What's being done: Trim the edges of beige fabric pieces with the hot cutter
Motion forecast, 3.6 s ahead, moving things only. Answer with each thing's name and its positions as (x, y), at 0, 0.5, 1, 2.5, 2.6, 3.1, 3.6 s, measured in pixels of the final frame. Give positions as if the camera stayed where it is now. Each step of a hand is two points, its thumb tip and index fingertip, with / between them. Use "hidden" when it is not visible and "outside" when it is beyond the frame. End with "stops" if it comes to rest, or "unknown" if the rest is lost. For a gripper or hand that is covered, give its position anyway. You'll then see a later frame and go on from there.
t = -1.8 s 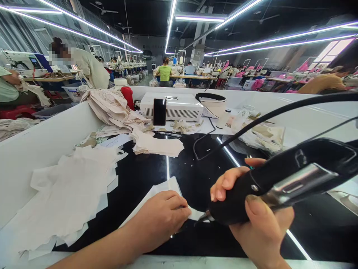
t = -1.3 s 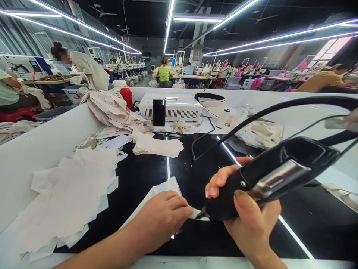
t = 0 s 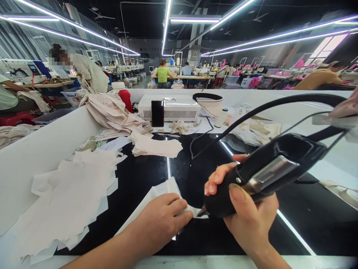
black handheld hot cutter: (263, 176) (274, 177) (269, 158) (221, 157) (221, 159) (223, 157) (224, 161)
pale beige fabric piece: (162, 202) (164, 202) (171, 210) (167, 224) stops
left hand: (184, 214)/(191, 217) (187, 213)/(192, 215) (172, 202)/(176, 209) (173, 221)/(171, 209) stops
right hand: (232, 179)/(236, 162) (236, 177)/(243, 161) (238, 159)/(248, 147) (198, 161)/(208, 160) (198, 162)/(207, 161) (198, 161)/(207, 161) (198, 164)/(206, 164)

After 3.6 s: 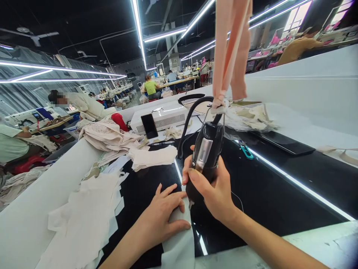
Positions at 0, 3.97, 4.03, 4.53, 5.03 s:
black handheld hot cutter: (205, 158) (210, 167) (220, 171) (230, 174) (241, 181)
pale beige fabric piece: (178, 235) (176, 219) (176, 220) (176, 224) (178, 227)
left hand: (185, 229)/(180, 218) (183, 210)/(190, 210) (181, 211)/(189, 212) (184, 204)/(192, 202) (185, 208)/(189, 207)
right hand: (183, 167)/(192, 165) (178, 183)/(198, 172) (186, 181)/(204, 173) (206, 183)/(210, 162) (214, 192)/(215, 169)

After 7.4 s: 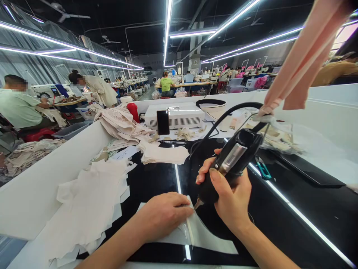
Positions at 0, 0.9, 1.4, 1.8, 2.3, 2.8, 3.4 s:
black handheld hot cutter: (229, 164) (241, 169) (240, 173) (250, 178) (269, 180) (293, 203) (274, 195)
pale beige fabric piece: (182, 228) (181, 230) (180, 230) (180, 229) (179, 229) (166, 219) (169, 222)
left hand: (189, 213)/(191, 215) (195, 223)/(195, 226) (192, 224)/(193, 228) (190, 222)/(190, 227) (192, 225)/(193, 225) (198, 238)/(201, 245) (201, 244)/(200, 250)
right hand: (206, 166)/(215, 156) (213, 173)/(221, 160) (214, 175)/(221, 163) (222, 180)/(228, 164) (236, 185)/(240, 167) (258, 210)/(259, 185) (244, 204)/(245, 178)

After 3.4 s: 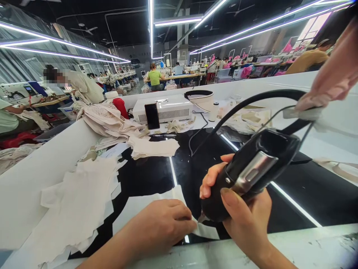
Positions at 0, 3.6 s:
black handheld hot cutter: (250, 174) (216, 144)
pale beige fabric piece: (161, 211) (151, 204)
left hand: (191, 227)/(190, 232) (145, 170)/(140, 162)
right hand: (219, 184)/(223, 162) (154, 200)/(157, 205)

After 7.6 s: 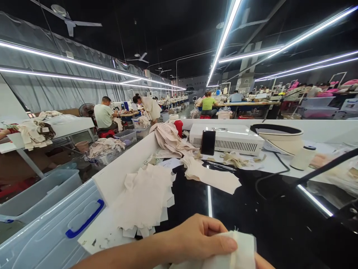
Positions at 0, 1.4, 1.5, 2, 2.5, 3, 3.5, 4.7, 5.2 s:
black handheld hot cutter: (344, 224) (344, 224) (344, 224) (344, 224) (344, 224) outside outside outside outside
pale beige fabric piece: (229, 254) (215, 238) (215, 233) (215, 231) (222, 240) (217, 237) (217, 237) (218, 239) (218, 240)
left hand: (247, 251)/(227, 251) outside/(229, 267) outside/(233, 267) outside/(235, 262) outside outside outside outside outside

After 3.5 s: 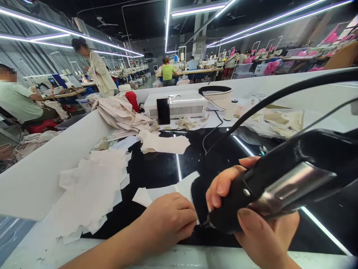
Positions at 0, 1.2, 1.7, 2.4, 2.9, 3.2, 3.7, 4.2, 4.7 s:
black handheld hot cutter: (285, 183) (281, 182) (280, 182) (279, 181) (280, 182) (280, 180) (278, 181) (272, 181) (322, 171)
pale beige fabric piece: (172, 197) (173, 198) (173, 199) (172, 199) (171, 200) (170, 200) (171, 200) (171, 200) (177, 223)
left hand: (196, 219)/(196, 227) (199, 215)/(197, 217) (192, 216)/(201, 222) (190, 221)/(198, 220) (190, 224)/(198, 222) (189, 224)/(196, 223) (190, 225)/(198, 223) (187, 220)/(198, 218) (181, 232)/(202, 245)
right hand: (238, 202)/(245, 165) (233, 200)/(242, 167) (232, 200)/(242, 166) (233, 197)/(245, 166) (232, 197)/(243, 166) (233, 196)/(244, 165) (229, 191)/(240, 164) (225, 193)/(237, 165) (264, 181)/(274, 156)

